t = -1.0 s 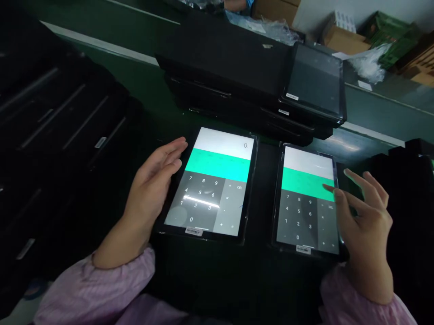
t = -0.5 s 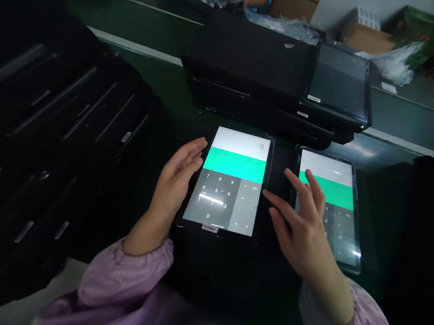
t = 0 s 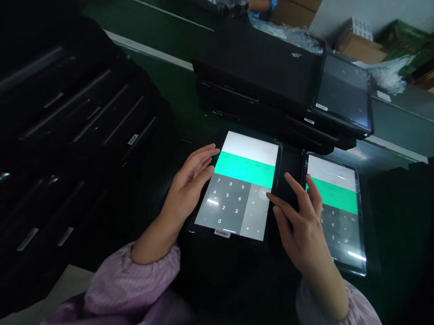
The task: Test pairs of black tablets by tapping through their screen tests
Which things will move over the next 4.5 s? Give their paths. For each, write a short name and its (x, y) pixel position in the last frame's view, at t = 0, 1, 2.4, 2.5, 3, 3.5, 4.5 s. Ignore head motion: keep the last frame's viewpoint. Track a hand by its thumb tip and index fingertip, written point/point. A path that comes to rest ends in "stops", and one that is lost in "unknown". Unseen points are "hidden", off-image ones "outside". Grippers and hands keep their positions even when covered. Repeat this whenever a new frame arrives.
left hand: (214, 166)/(219, 151) (212, 161)/(217, 151) (212, 163)/(215, 154) (213, 163)/(215, 151) (205, 163)/(209, 151) (186, 160)/(193, 154) (219, 174)/(216, 144)
right hand: (278, 209)/(266, 196) (355, 209)/(342, 200) (368, 210)/(352, 202) (363, 209)/(347, 200) (356, 208)/(341, 200) (269, 195)/(259, 187) (242, 198)/(232, 187)

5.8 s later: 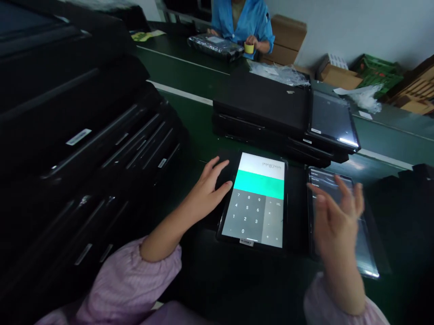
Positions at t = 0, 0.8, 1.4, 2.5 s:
left hand: (229, 181)/(228, 162) (239, 165)/(236, 149) (235, 165)/(234, 150) (234, 159)/(236, 151)
right hand: (317, 200)/(305, 187) (372, 214)/(358, 197) (326, 231)/(314, 219) (347, 192)/(334, 187)

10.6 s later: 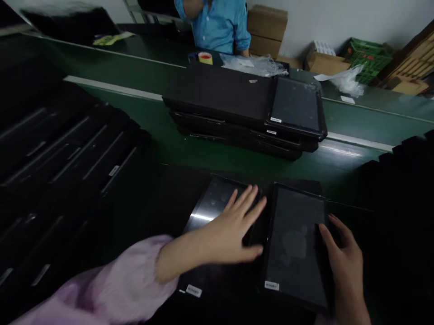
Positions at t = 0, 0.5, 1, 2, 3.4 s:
black foam tray: (258, 239) (253, 217) stops
black tablet: (297, 246) (284, 212) stops
left hand: (254, 256)/(263, 205) (214, 263)/(243, 231) (190, 231)/(190, 203) (178, 198)/(187, 189) (186, 201)/(188, 188)
right hand: (321, 221)/(325, 217) (334, 244)/(337, 245) (322, 252)/(318, 250) (299, 195)/(309, 185) (306, 213)/(297, 214)

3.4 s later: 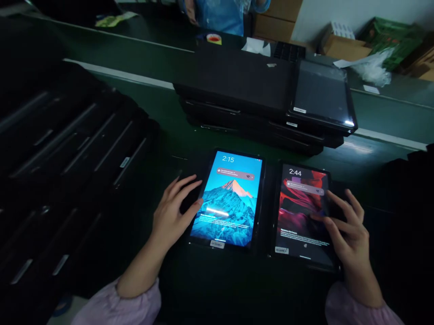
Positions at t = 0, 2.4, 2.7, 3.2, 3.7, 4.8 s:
left hand: (200, 196)/(201, 182) (215, 214)/(206, 176) (211, 219)/(204, 178) (203, 223)/(198, 179) unknown
right hand: (327, 214)/(316, 215) (330, 261)/(316, 252) (294, 255)/(286, 251) (301, 250)/(292, 251) (295, 249)/(290, 252) (327, 208)/(321, 203)

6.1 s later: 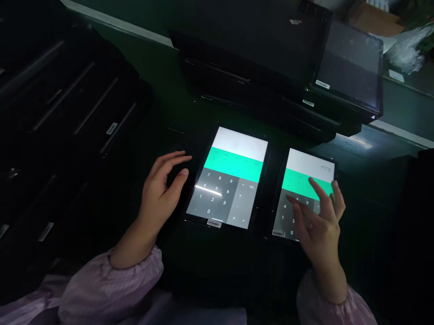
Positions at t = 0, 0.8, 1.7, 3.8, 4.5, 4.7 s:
left hand: (184, 168)/(191, 160) (184, 169)/(179, 150) (211, 192)/(210, 172) (217, 168)/(221, 152) (229, 155)/(225, 133) (214, 152)/(215, 137)
right hand: (297, 205)/(290, 200) (335, 200)/(326, 194) (270, 194)/(264, 183) (321, 195)/(315, 185) (371, 217)/(362, 220) (360, 226)/(352, 224)

